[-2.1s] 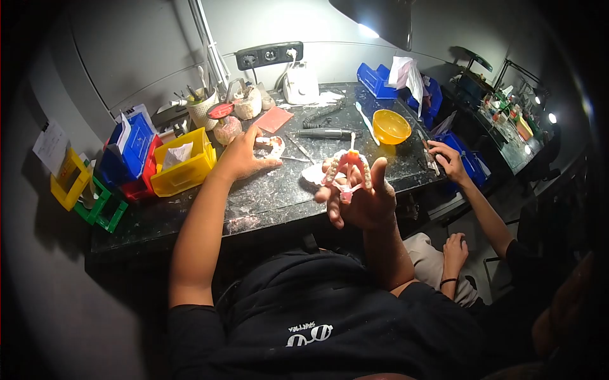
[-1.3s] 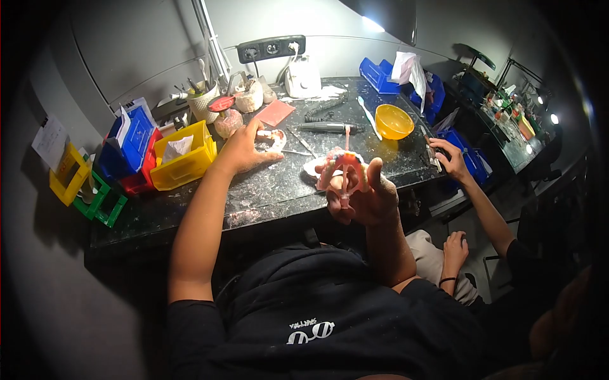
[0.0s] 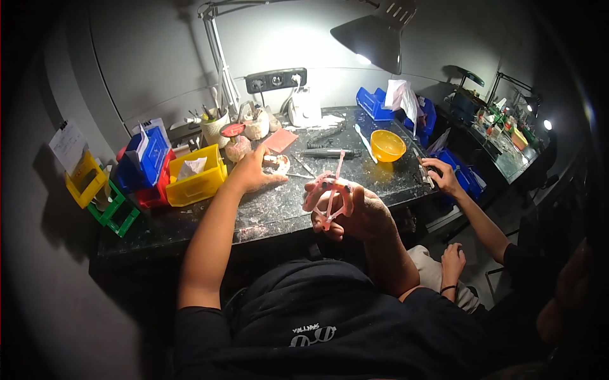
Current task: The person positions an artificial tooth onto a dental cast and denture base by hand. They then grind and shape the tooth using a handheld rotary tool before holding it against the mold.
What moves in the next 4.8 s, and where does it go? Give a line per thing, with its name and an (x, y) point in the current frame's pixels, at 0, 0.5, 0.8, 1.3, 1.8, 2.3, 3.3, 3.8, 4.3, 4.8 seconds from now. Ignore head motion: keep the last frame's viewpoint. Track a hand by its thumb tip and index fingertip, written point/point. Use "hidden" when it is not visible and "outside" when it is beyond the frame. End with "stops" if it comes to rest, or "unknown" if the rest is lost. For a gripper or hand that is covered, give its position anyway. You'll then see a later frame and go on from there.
pink denture with sprues: (330, 198) (333, 200) (331, 202) (318, 209) (309, 210) (306, 213) (336, 213) stops
right hand: (368, 190)/(306, 187) (368, 194)/(314, 188) (364, 206)/(314, 188) (340, 215)/(306, 192) (320, 227)/(301, 195) (318, 233)/(305, 196) (350, 217)/(323, 202) stops

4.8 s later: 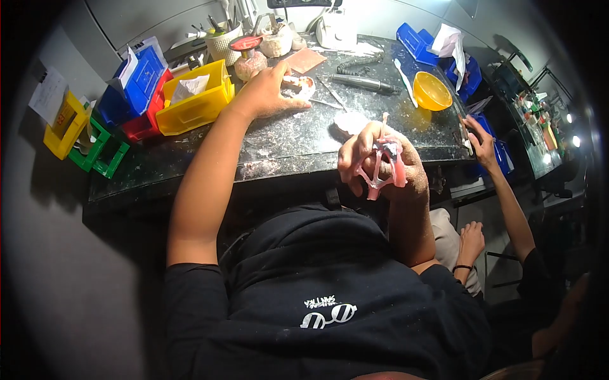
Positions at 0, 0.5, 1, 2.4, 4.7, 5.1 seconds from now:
pink denture with sprues: (381, 165) (378, 168) (378, 168) (369, 152) (343, 150) (342, 151)
right hand: (404, 179)/(361, 147) (415, 182)/(349, 141) (415, 182)/(348, 142) (372, 163)/(349, 142) (365, 155)/(341, 146) (365, 156)/(343, 149)

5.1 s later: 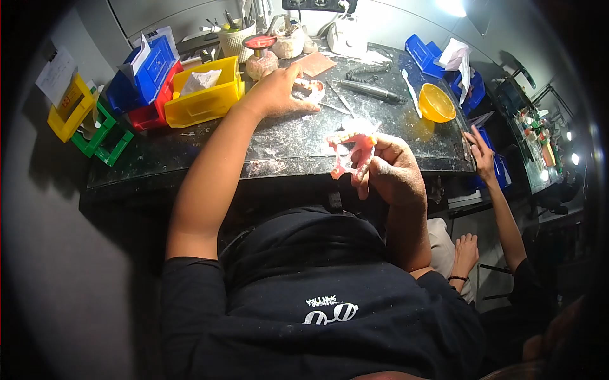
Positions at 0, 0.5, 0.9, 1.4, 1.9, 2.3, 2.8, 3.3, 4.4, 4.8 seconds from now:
pink denture with sprues: (351, 155) (355, 136) (332, 42) (314, 64) (310, 62) (301, 60) stops
left hand: (315, 110)/(298, 78) (315, 110)/(299, 76) (320, 112)/(302, 75) (308, 68)/(309, 64) (307, 65)/(308, 62) (312, 73)/(306, 56) (303, 67)/(295, 65) (294, 64)/(300, 57) (292, 67)/(295, 51) (293, 66)/(293, 42)
right hand: (373, 161)/(352, 154) (369, 146)/(354, 138) (341, 50)/(344, 39) (319, 69)/(320, 56) (322, 69)/(322, 58) (314, 74)/(313, 56) (335, 72)/(320, 55) (324, 66)/(322, 52) (325, 67)/(328, 42) (327, 65)/(337, 33)

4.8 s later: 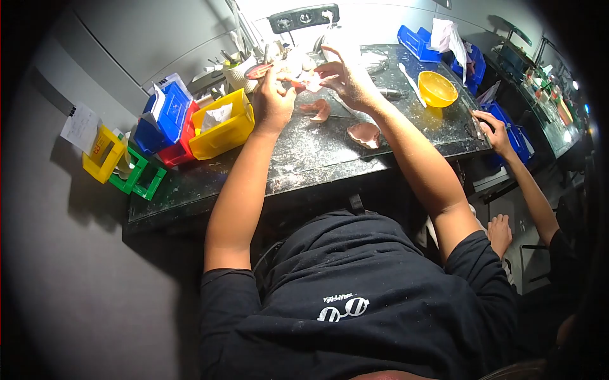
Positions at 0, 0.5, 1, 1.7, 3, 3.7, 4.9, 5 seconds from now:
pink denture with sprues: (301, 80) (311, 78) (313, 78) (301, 71) (547, 153) hidden (506, 230) (506, 230)
left hand: (293, 88)/(286, 66) (295, 88)/(288, 66) (295, 88)/(288, 66) (296, 84)/(290, 70) (301, 98)/(298, 96) (314, 111)/(313, 105) (308, 99)/(295, 78) (318, 115)/(302, 91)
right hand: (322, 80)/(322, 48) (323, 81)/(323, 48) (322, 83)/(322, 49) (320, 76)/(317, 58) (546, 149)/(543, 133) (503, 128)/(498, 100) (311, 86)/(311, 81) (317, 81)/(318, 79)

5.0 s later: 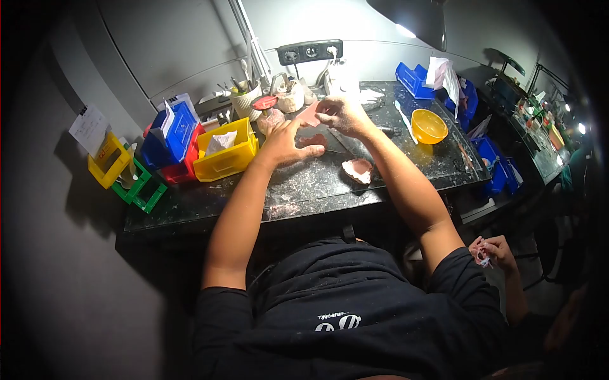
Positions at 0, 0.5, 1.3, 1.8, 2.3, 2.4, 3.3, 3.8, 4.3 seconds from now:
dental cast with denture base: (313, 142) (301, 124) (311, 126) stops
left hand: (316, 149)/(303, 125) (311, 138)/(303, 106) (317, 139)/(309, 110) (323, 144)/(314, 113) (322, 145)/(315, 115) (323, 146)/(316, 117) (323, 146)/(312, 117) (323, 147)/(314, 117) (320, 144)/(310, 114)

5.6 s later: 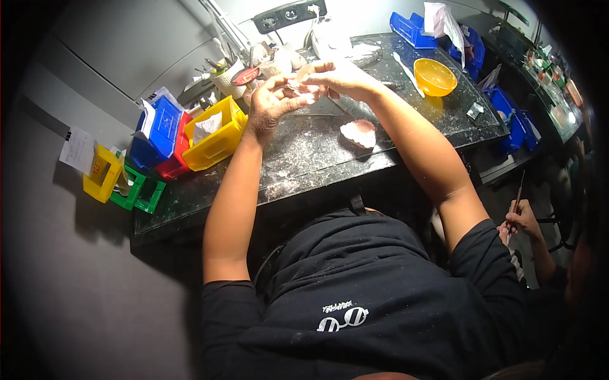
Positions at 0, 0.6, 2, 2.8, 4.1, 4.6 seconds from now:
dental cast with denture base: (301, 93) (301, 93) (306, 108) stops
small artificial tooth: (294, 85) (294, 85) hidden (291, 109) (286, 106) (282, 116)
black handheld rotary tool: hidden hidden (355, 83) (345, 57) outside hidden
left hand: (303, 101)/(297, 79) (306, 104)/(299, 81) (286, 84)/(285, 80) (294, 115)/(292, 107) (289, 113)/(281, 105) (283, 122)/(276, 114)
right hand: (303, 82)/(304, 86) (306, 86)/(305, 88) (341, 88)/(344, 80) (344, 66)/(344, 58) unknown

